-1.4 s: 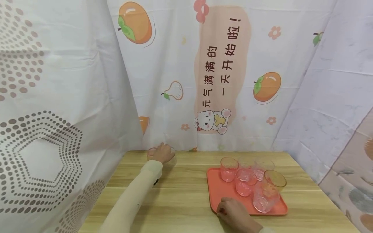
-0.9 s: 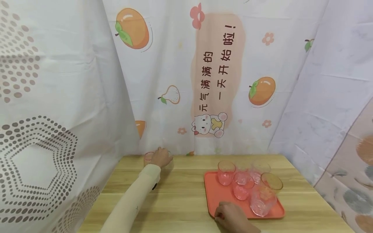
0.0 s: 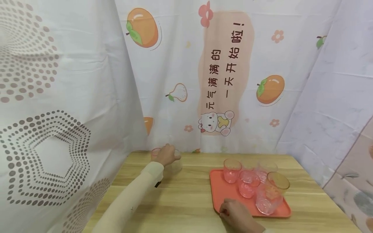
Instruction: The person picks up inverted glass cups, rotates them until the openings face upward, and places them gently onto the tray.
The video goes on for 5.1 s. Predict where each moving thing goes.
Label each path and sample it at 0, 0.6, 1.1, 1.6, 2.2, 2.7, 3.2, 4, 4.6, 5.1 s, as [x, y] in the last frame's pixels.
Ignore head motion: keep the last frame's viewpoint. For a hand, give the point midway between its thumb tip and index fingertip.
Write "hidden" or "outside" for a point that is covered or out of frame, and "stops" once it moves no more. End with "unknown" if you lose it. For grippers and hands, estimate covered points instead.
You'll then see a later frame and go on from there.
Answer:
clear glass cup: [175, 161] [179, 168] [183, 175] [186, 184] [190, 190] [195, 193] [201, 195] [205, 194] [208, 193] [214, 187]
left hand: [174, 158] [179, 165] [184, 170] [187, 177] [191, 183] [194, 185] [197, 188] [197, 193] [196, 199] [203, 208]
right hand: [220, 219] [221, 219] [221, 219] [221, 219] [220, 219] [219, 219] [213, 213] [215, 202] [218, 198] [222, 195]

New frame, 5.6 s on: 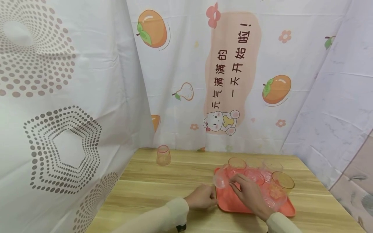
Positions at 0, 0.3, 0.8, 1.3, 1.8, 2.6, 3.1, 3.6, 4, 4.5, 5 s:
left hand: [214, 207] [216, 207] [216, 207] [216, 207] [216, 208] [216, 206] [216, 205] [216, 206] [216, 206] [206, 193] [185, 168]
right hand: [229, 186] [227, 183] [227, 184] [225, 184] [224, 183] [227, 189] [226, 204] [223, 215] stops

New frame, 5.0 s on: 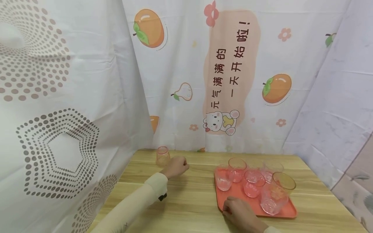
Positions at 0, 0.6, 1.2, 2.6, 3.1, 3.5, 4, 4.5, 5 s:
pink tinted glass cup: [163, 156] [163, 156] [163, 157] [163, 158] [163, 161] [163, 163] [168, 168] [176, 174] [181, 181]
left hand: [184, 169] [166, 153] [161, 150] [161, 155] [162, 159] [161, 160] [167, 165] [174, 170] [180, 176]

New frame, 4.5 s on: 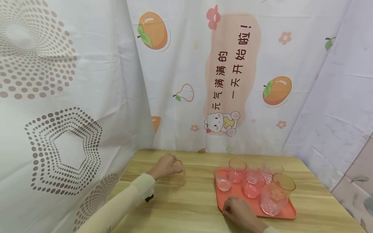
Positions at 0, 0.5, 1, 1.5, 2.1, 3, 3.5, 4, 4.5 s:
pink tinted glass cup: [178, 173] [182, 180] [188, 185] [193, 192] [201, 196] [208, 197] [214, 196] [223, 196] [231, 195]
left hand: [175, 170] [181, 176] [189, 180] [195, 185] [199, 189] [199, 193] [202, 199] [207, 206] [214, 209]
right hand: [223, 216] [224, 217] [223, 217] [224, 218] [218, 215] [219, 204] [222, 201] [230, 202] [235, 203]

